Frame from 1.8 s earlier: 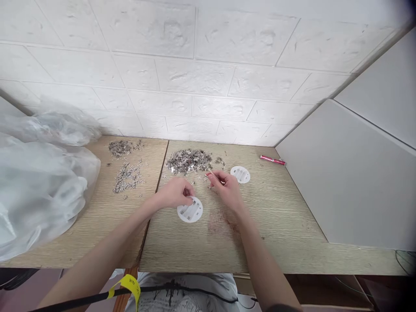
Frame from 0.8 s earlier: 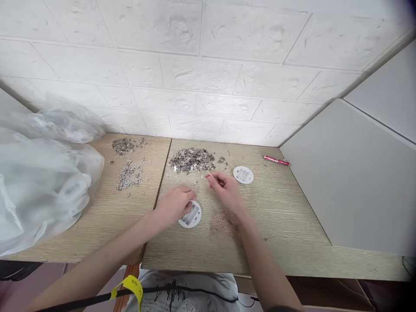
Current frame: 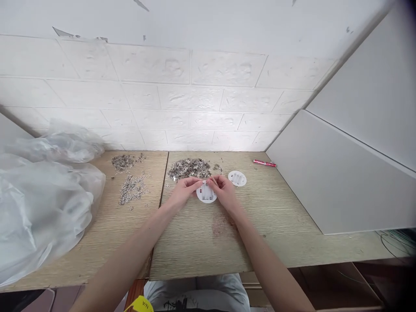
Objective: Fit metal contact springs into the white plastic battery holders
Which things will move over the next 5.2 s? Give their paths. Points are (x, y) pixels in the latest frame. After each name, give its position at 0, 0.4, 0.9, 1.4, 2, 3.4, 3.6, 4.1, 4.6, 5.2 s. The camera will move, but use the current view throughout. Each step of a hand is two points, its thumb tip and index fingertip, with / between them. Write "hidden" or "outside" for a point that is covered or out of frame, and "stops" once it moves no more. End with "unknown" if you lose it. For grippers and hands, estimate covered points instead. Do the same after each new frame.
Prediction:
white round battery holder: (207, 192) (225, 198) (270, 202) stops
white round battery holder: (237, 179) (237, 179) (237, 181) (194, 176) (193, 182) (196, 183) (195, 184) (195, 184) (196, 186) (196, 190)
thin wooden stick: (216, 181) (233, 187) hidden hidden (212, 170) (220, 172) (218, 174) (215, 176) (211, 176) (208, 179)
left hand: (205, 182)/(204, 182) (197, 189)/(198, 181) (188, 189)/(190, 186) (188, 174)/(191, 167) (195, 183)/(193, 169) (195, 178)/(197, 173) (195, 179)/(194, 171) (196, 180)/(198, 176) (198, 181)/(199, 179) (200, 181)/(198, 183)
right hand: (207, 180)/(208, 183) (226, 188)/(228, 194) (241, 185)/(243, 178) (197, 179)/(197, 176) (211, 173)/(209, 174) (205, 173)/(206, 171) (205, 173)/(203, 172) (203, 175)/(200, 175) (201, 178)/(200, 179) (196, 181)/(199, 182)

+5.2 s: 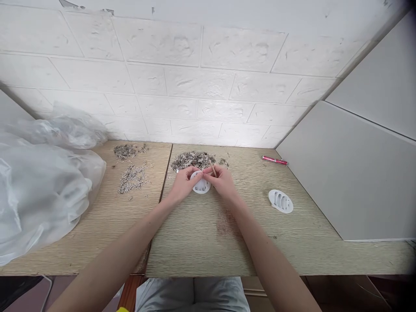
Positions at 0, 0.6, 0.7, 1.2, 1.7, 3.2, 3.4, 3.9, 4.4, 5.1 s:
white round battery holder: (200, 182) (200, 181) (200, 181) (199, 182) (199, 182) (199, 184) (199, 183) (200, 170) stops
left hand: (205, 172)/(203, 175) (202, 170)/(203, 178) (202, 170)/(203, 179) (204, 173)/(204, 176) (200, 169)/(199, 179) (203, 177)/(203, 175) (203, 176)/(204, 172) (195, 159)/(202, 162) (191, 157)/(199, 164) (188, 157)/(198, 164)
right hand: (201, 173)/(203, 174) (204, 172)/(204, 174) (205, 172)/(204, 175) (201, 173)/(203, 174) (202, 171)/(202, 174) (201, 172)/(200, 173) (203, 171)/(201, 172) (215, 160)/(210, 165) (210, 163)/(207, 168) (211, 163)/(208, 167)

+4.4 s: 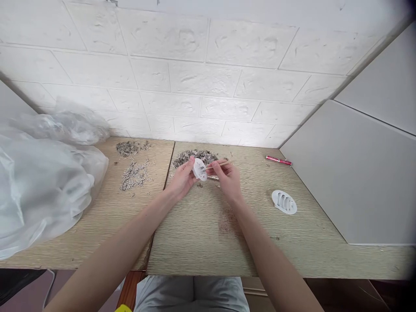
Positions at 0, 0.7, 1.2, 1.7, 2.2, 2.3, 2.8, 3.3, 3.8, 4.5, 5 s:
left hand: (194, 155)/(202, 163) (191, 155)/(201, 162) (193, 157)/(200, 164) (199, 161)/(199, 167) (194, 157)/(199, 163) (194, 157)/(199, 164) (197, 158)/(202, 165) (198, 160)/(202, 168) (194, 158)/(198, 165) (196, 160)/(199, 165) (198, 163)/(201, 166)

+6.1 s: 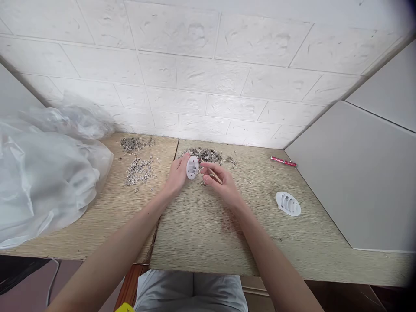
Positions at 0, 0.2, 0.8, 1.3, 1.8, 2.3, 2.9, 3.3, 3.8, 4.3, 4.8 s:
white round battery holder: (192, 167) (195, 166) (199, 172) (197, 173) (197, 175) (199, 176) stops
thin wooden stick: (215, 176) (217, 173) (226, 168) (202, 167) (199, 163) (200, 164) hidden hidden hidden hidden hidden
left hand: (190, 152)/(194, 166) (186, 152)/(199, 158) (198, 157)/(199, 162) (193, 161)/(200, 165) (194, 163)/(202, 166) (194, 163)/(201, 167) (195, 163)/(202, 168) (195, 162)/(201, 167) (194, 162)/(200, 167) (194, 165)/(199, 167) (194, 166)/(200, 167)
right hand: (204, 176)/(200, 166) (208, 172)/(205, 160) (233, 150)/(215, 160) (233, 145)/(219, 162) (217, 142)/(210, 161) (227, 146)/(212, 164) (217, 142)/(207, 160) (223, 143)/(209, 161) (234, 155)/(222, 165) stops

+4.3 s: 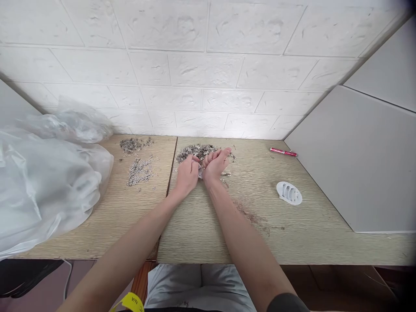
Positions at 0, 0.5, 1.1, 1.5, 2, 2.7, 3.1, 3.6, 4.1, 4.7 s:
white round battery holder: (200, 172) (201, 172) (201, 171) (201, 174) (202, 172) (202, 171) (201, 174) (202, 172) (196, 164) (199, 154)
thin wooden stick: hidden hidden hidden hidden hidden hidden hidden (203, 164) (214, 160) hidden
left hand: (193, 162)/(199, 163) (194, 162)/(200, 163) (193, 161)/(200, 165) (194, 161)/(201, 163) (193, 162)/(200, 164) (194, 162)/(201, 165) (194, 162)/(201, 165) (194, 163)/(201, 165) (192, 157)/(195, 150) (199, 155)/(200, 150)
right hand: (231, 146)/(217, 159) (231, 149)/(219, 160) (229, 144)/(218, 158) (224, 144)/(216, 159) (228, 147)/(221, 160) (226, 145)/(218, 160) (221, 142)/(213, 159) (224, 143)/(218, 160) (242, 131)/(228, 153) (203, 158)/(205, 159)

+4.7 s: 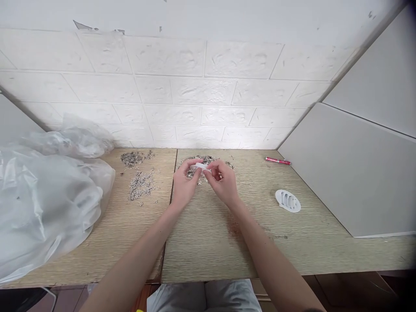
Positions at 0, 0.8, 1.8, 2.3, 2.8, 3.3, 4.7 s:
white round battery holder: (201, 166) (203, 178) (210, 215) (213, 206) (216, 189) (219, 194) (213, 176)
left hand: (202, 167)/(202, 162) (205, 172)/(205, 171) (206, 208)/(207, 205) (215, 195)/(209, 196) (213, 186)/(208, 189) (216, 190)/(211, 192) (216, 179)/(212, 176)
right hand: (205, 170)/(207, 171) (208, 172)/(207, 173) (214, 207)/(216, 207) (212, 195)/(216, 197) (159, 177)/(158, 179) (144, 186)/(139, 188) (205, 168)/(203, 169)

